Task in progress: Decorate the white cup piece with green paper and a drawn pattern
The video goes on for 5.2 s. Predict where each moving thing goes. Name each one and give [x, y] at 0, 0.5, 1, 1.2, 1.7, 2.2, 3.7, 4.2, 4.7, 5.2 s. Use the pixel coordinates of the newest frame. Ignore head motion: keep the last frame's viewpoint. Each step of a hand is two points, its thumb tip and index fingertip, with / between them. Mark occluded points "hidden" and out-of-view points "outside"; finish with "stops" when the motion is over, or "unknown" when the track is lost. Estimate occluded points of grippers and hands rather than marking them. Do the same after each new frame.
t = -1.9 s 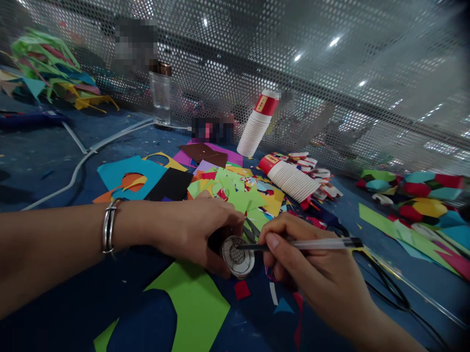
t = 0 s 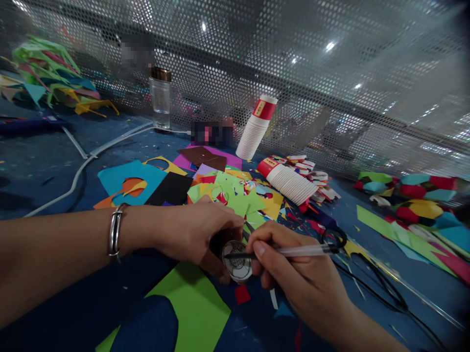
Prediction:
white paper cup piece with drawn pattern: [238, 260] [237, 260] [239, 260] [238, 260] [237, 260] [238, 261] [238, 260] [238, 261] [244, 275] [244, 270]
clear pen with black ends: [283, 252] [282, 254] [285, 251] [283, 252] [282, 254] [285, 254] [286, 258] [287, 257] [325, 253] [345, 254]
left hand: [228, 289]/[234, 252] [230, 291]/[233, 253] [227, 290]/[234, 253] [227, 289]/[234, 252] [229, 285]/[234, 252] [227, 287]/[233, 252] [229, 286]/[235, 253] [228, 288]/[235, 253] [222, 274]/[255, 256] [251, 309]/[240, 255]
right hand: [256, 239]/[252, 259] [255, 240]/[251, 260] [258, 237]/[254, 259] [259, 238]/[253, 259] [255, 241]/[250, 260] [258, 241]/[253, 262] [262, 246]/[257, 269] [261, 245]/[257, 268] [284, 234]/[274, 252] [299, 233]/[286, 250]

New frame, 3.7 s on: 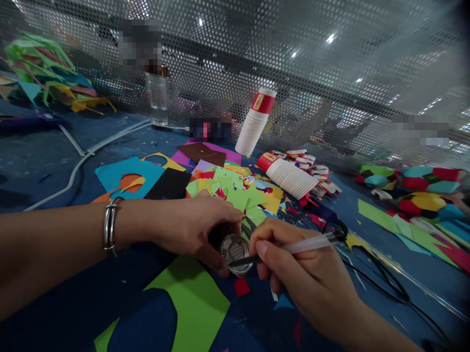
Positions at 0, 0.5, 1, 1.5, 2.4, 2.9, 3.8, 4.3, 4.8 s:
white paper cup piece with drawn pattern: [236, 253] [236, 253] [242, 267] [242, 263] [237, 257] stops
clear pen with black ends: [284, 249] [285, 248] [323, 242] [344, 242] [299, 240] [297, 244] [296, 247] [293, 251] [292, 252]
left hand: [227, 279]/[233, 246] [226, 280]/[233, 246] [220, 267]/[253, 249] [249, 301]/[238, 248] [239, 291]/[235, 248] [237, 291]/[234, 249] [238, 292]/[235, 249] [238, 294]/[234, 248] [237, 289]/[232, 247]
right hand: [260, 238]/[255, 261] [259, 237]/[255, 259] [282, 225]/[272, 243] [297, 223]/[284, 240] [270, 232]/[264, 248] [267, 231]/[261, 246] [264, 233]/[260, 251] [261, 234]/[258, 252] [259, 235]/[255, 252]

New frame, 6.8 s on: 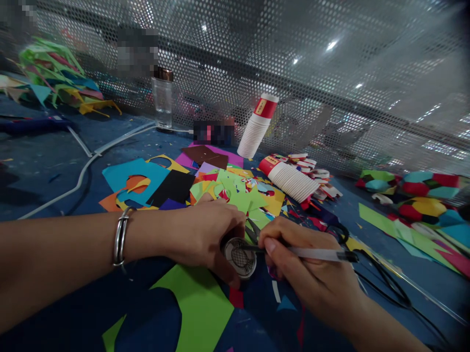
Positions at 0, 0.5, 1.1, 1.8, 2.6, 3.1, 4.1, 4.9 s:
right hand: [269, 236]/[264, 255] [267, 237]/[264, 254] [272, 235]/[267, 252] [272, 235]/[266, 252] [267, 234]/[262, 250] [258, 238]/[253, 253] [263, 239]/[259, 256] [267, 238]/[260, 252]

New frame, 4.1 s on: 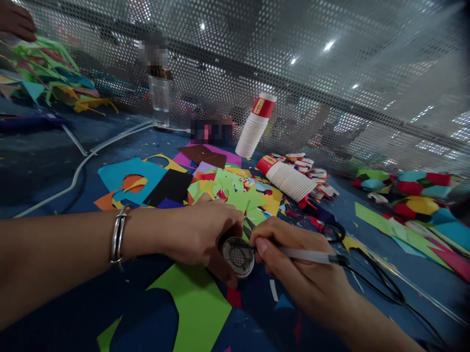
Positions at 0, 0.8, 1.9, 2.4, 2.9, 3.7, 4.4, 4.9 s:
clear pen with black ends: [291, 253] [294, 250] [294, 252] [306, 248] [327, 250] [300, 248] [296, 252] [289, 254]
left hand: [240, 296]/[234, 256] [241, 297]/[234, 249] [241, 295]/[236, 248] [239, 293]/[235, 248] [228, 267]/[254, 252] [229, 275]/[250, 240] [231, 279]/[250, 236] [235, 279]/[250, 238]
right hand: [260, 238]/[256, 255] [265, 236]/[258, 251] [263, 236]/[258, 251] [274, 235]/[268, 253] [286, 233]/[278, 251] [268, 236]/[262, 250] [264, 237]/[257, 249] [256, 239]/[250, 253]

